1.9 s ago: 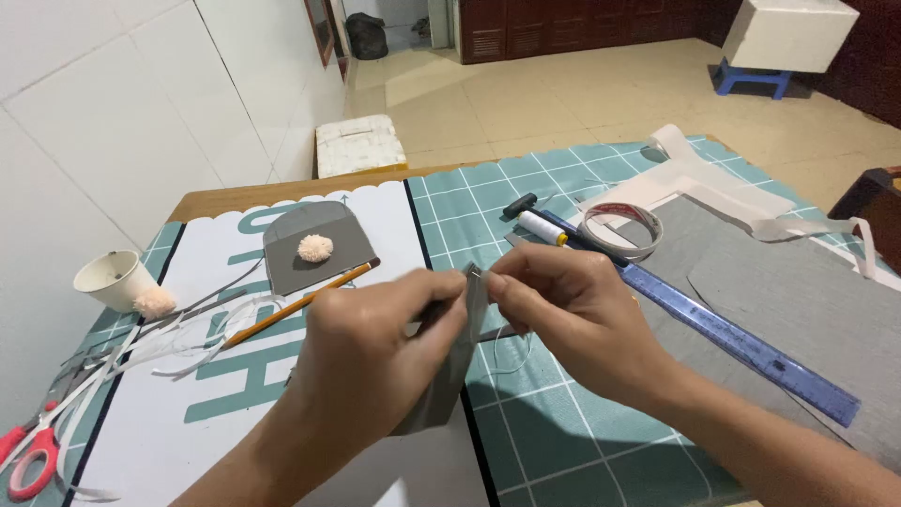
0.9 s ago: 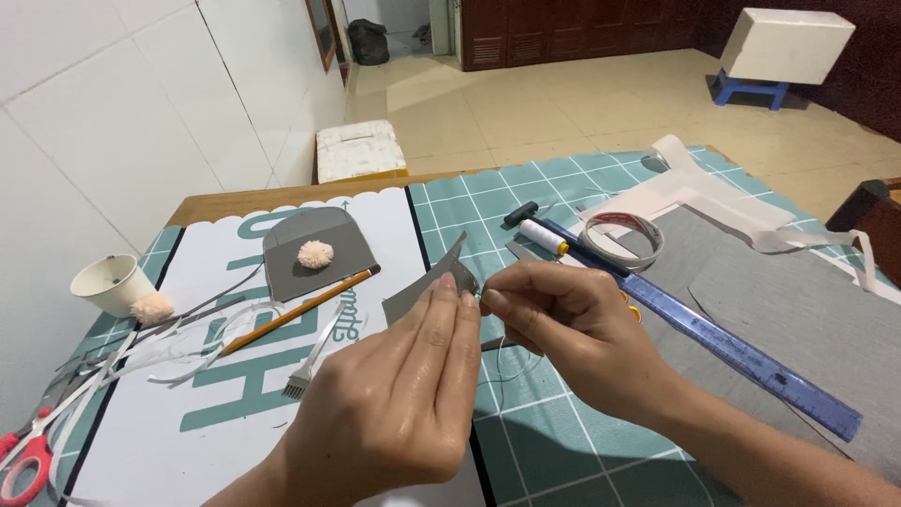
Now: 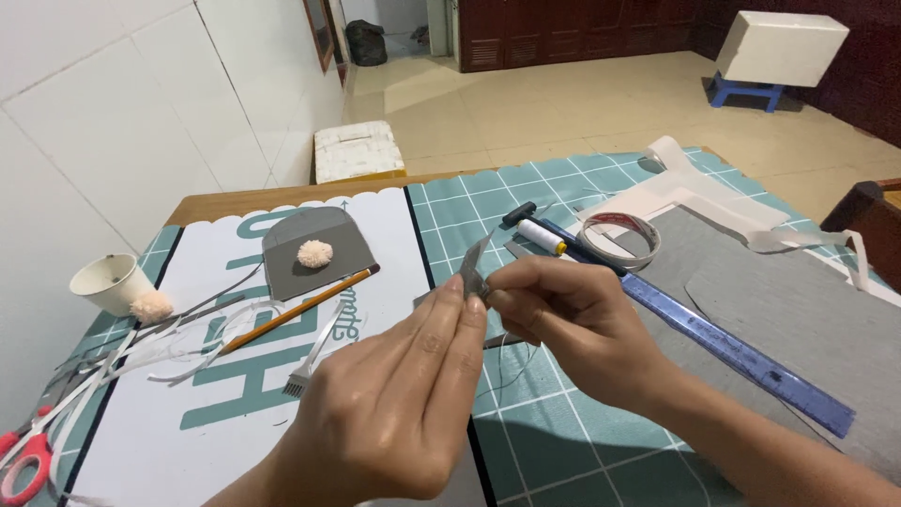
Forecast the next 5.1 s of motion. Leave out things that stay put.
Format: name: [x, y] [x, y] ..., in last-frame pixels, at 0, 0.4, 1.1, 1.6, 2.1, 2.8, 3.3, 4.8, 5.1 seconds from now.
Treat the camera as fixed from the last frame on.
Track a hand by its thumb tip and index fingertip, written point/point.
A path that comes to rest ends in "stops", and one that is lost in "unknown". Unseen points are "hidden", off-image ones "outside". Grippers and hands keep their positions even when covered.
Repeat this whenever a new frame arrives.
grey fabric piece with pointed corners: [465, 279] [478, 281] [437, 401] [418, 428] [427, 437] [425, 403] [452, 417] [413, 370] [399, 366]
sewing needle with white thread: [486, 290] [494, 292] [479, 288] [476, 301] [478, 319] [454, 284] [469, 285] [452, 298] [453, 287]
left hand: [464, 340]/[477, 307] [483, 332]/[479, 311] [467, 307]/[458, 297] [464, 312]/[467, 314] [472, 327]/[474, 325] [447, 281]/[447, 269] [465, 291]/[477, 285] [414, 252]/[418, 249] [400, 253]/[404, 240]
right hand: [502, 299]/[493, 312] [509, 300]/[497, 310] [507, 293]/[486, 301] [496, 311]/[487, 328] [494, 322]/[487, 338] [474, 297]/[461, 240] [482, 270]/[474, 280] [505, 270]/[508, 292] [474, 285]/[456, 296]

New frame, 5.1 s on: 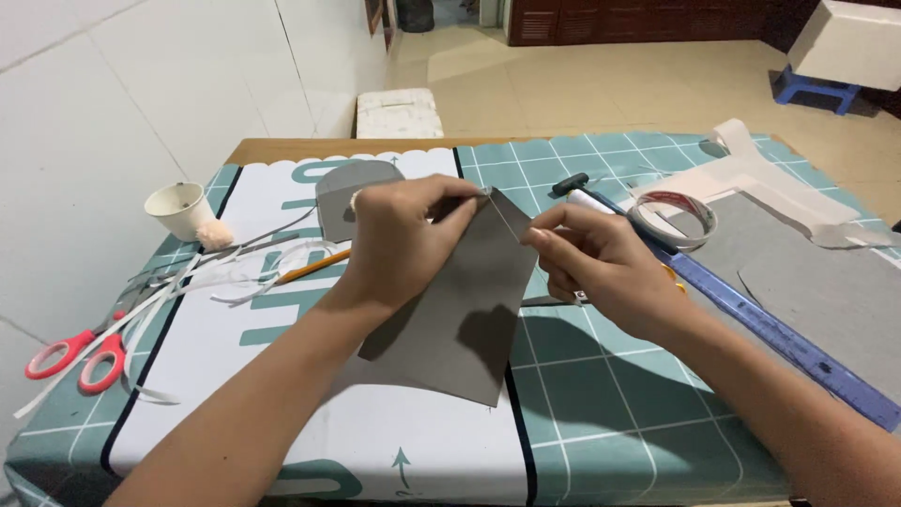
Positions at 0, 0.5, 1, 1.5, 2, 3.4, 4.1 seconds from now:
grey fabric piece with pointed corners: [458, 307] [426, 241] [477, 251] [513, 216] [533, 233] [448, 205] [375, 160]
sewing needle with white thread: [518, 237] [543, 255] [587, 228] [638, 197] [617, 181] [540, 255] [566, 252]
left hand: [469, 198]/[476, 184] [434, 149]/[428, 145] [510, 205]/[507, 202] [522, 229]/[526, 231] [537, 251]/[530, 258] [434, 139]/[422, 141] [344, 93]/[335, 97]
right hand: [539, 236]/[519, 246] [557, 253]/[543, 267] [566, 238]/[568, 182] [616, 177]/[624, 182] [629, 155]/[570, 174] [553, 268]/[549, 264] [576, 259]/[567, 269]

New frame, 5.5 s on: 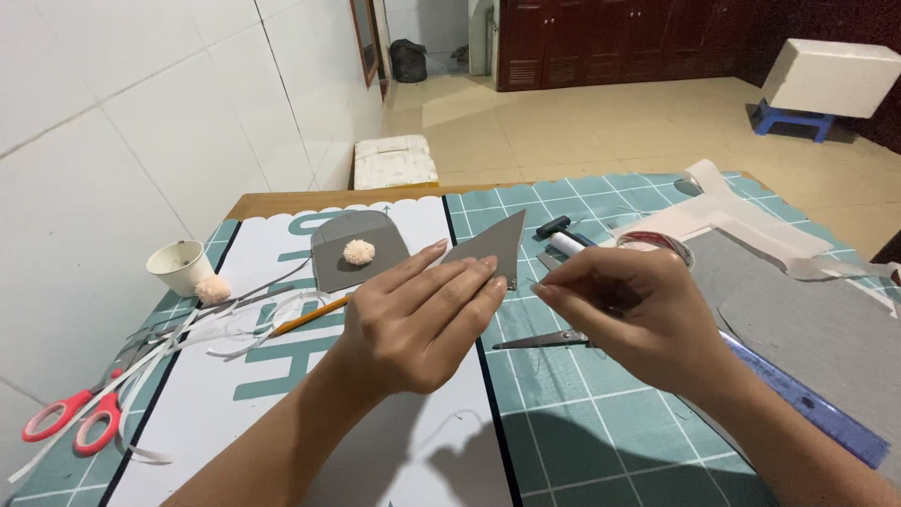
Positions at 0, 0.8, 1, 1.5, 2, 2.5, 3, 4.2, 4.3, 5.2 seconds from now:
grey fabric piece with pointed corners: [481, 251] [489, 254] [496, 260] [502, 266] [481, 240] [476, 245] [485, 245] [513, 274] [517, 275] [484, 265]
sewing needle with white thread: [531, 289] [525, 295] [523, 295] [529, 310] [546, 284] [561, 262] [510, 300] [511, 298] [515, 299] [541, 256]
left hand: [492, 298]/[495, 290] [494, 306]/[504, 295] [498, 304]/[507, 298] [486, 287]/[490, 282] [466, 255]/[463, 255] [461, 246]/[452, 245] [476, 262]/[467, 251] [484, 306]/[498, 292] [486, 306]/[500, 296] [462, 252]/[464, 256]
right hand: [540, 293]/[544, 307] [540, 305]/[536, 313] [534, 305]/[532, 317] [538, 315]/[535, 332] [567, 356]/[550, 289] [613, 277]/[561, 260] [523, 291]/[514, 309] [511, 314]/[523, 331] [517, 301]/[520, 331] [556, 260]/[550, 277]

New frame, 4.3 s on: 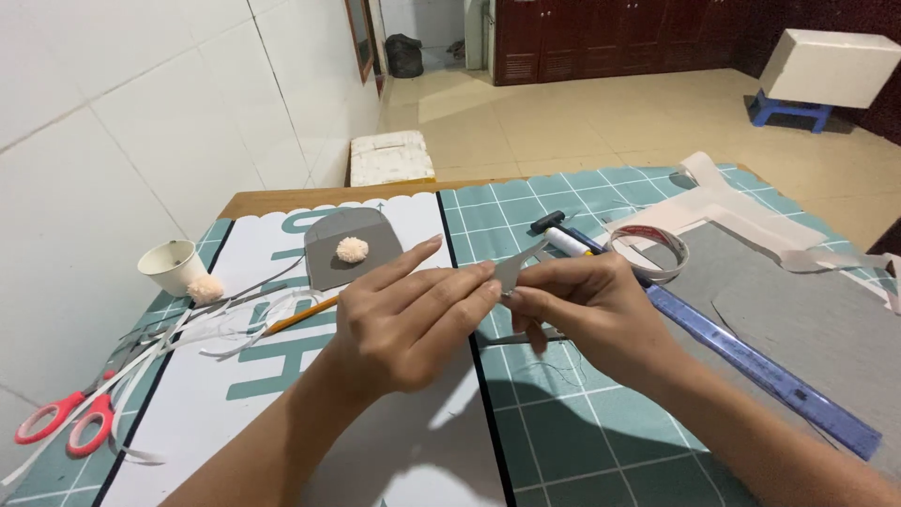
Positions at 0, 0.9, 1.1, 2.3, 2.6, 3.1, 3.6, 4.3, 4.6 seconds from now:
grey fabric piece with pointed corners: [507, 270] [474, 261] [471, 264] [422, 244] [382, 232] [274, 193] [439, 250] [415, 255] [408, 258]
sewing needle with white thread: [507, 294] [533, 251] [553, 235] [567, 241] [624, 214] [679, 195] [447, 310] [645, 171] [734, 182]
left hand: [475, 302]/[490, 292] [452, 248]/[454, 252] [454, 239]/[447, 242] [404, 214]/[403, 217] [345, 175]/[350, 183] [178, 99]/[164, 129] [440, 240]/[424, 249] [399, 222]/[393, 237] [399, 226]/[394, 244]
right hand: [508, 297]/[512, 326] [548, 255]/[543, 273] [572, 238]/[564, 248] [589, 242]/[569, 249] [640, 209]/[628, 214] [684, 192]/[677, 205] [459, 363]/[441, 300] [692, 152]/[668, 156] [760, 168]/[764, 133]

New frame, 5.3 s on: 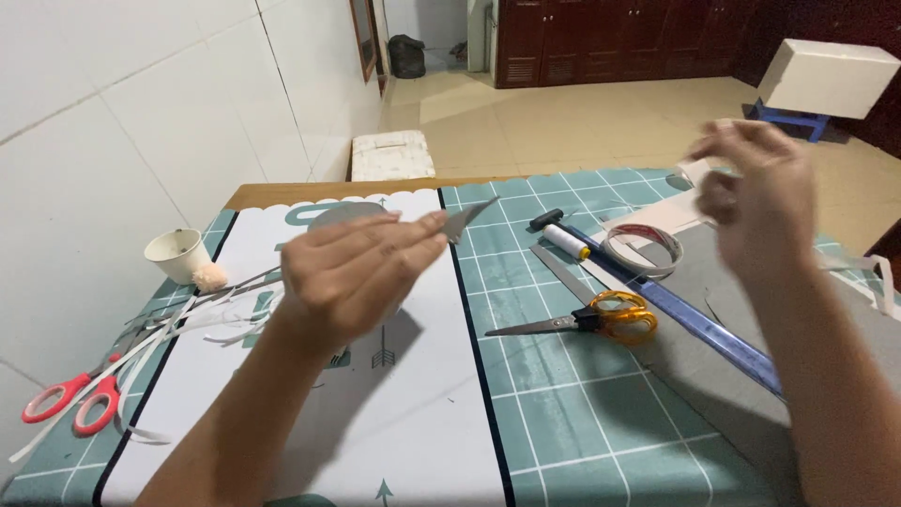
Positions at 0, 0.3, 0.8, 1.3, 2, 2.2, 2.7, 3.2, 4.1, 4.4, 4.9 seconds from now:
grey fabric piece with pointed corners: [458, 225] [477, 238] [480, 243] [482, 243] [483, 243] [484, 244] [495, 254] [495, 249] [487, 239] [485, 244] [506, 262]
sewing needle with white thread: [603, 219] [507, 246] [500, 265] [498, 270] [498, 268] [502, 272] [503, 284] [502, 274] [502, 273] [567, 246] [524, 292]
left hand: [446, 236]/[441, 248] [462, 268]/[467, 261] [460, 283]/[470, 267] [466, 274]/[472, 269] [460, 281]/[474, 267] [464, 280]/[476, 271] [475, 288]/[480, 280] [463, 295]/[484, 275] [461, 264]/[467, 265] [468, 260]/[466, 265] [492, 282]/[485, 302]
right hand: [708, 129]/[715, 129] [543, 261]/[521, 249] [541, 277]/[514, 264] [543, 283]/[514, 270] [537, 285]/[514, 272] [526, 282]/[518, 278] [524, 292]/[504, 305] [534, 254]/[537, 268] [515, 267]/[520, 289] [587, 221]/[574, 242] [539, 280]/[550, 307]

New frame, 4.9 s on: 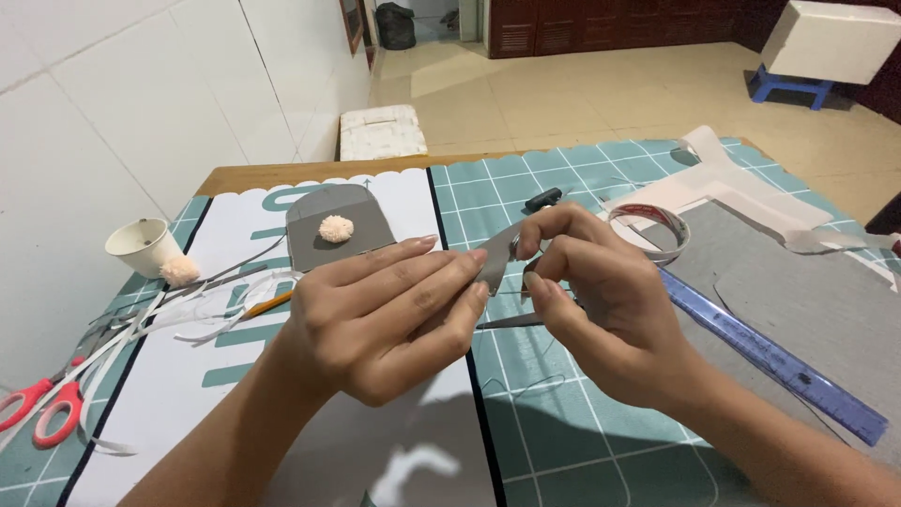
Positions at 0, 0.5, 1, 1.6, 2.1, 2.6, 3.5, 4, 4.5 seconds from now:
grey fabric piece with pointed corners: [493, 261] [497, 263] [508, 277] [482, 327] [483, 325] [463, 315] [464, 329] [469, 328] [473, 329]
sewing needle with white thread: [515, 292] [519, 284] [523, 268] [506, 291] [505, 287] [499, 258] [507, 258] [507, 253] [514, 242]
left hand: [477, 285]/[469, 306] [484, 290]/[477, 305] [477, 295]/[492, 282] [490, 299]/[489, 306] [492, 290]/[495, 294] [482, 265]/[485, 265] [498, 263]/[479, 254] [486, 260]/[483, 259] [489, 268]/[487, 263]
right hand: [532, 279]/[545, 309] [530, 275]/[540, 300] [536, 262]/[530, 279] [517, 277]/[522, 307] [518, 273]/[526, 308] [515, 247]/[530, 284] [522, 252]/[517, 268] [529, 251]/[523, 273] [524, 256]/[525, 282]

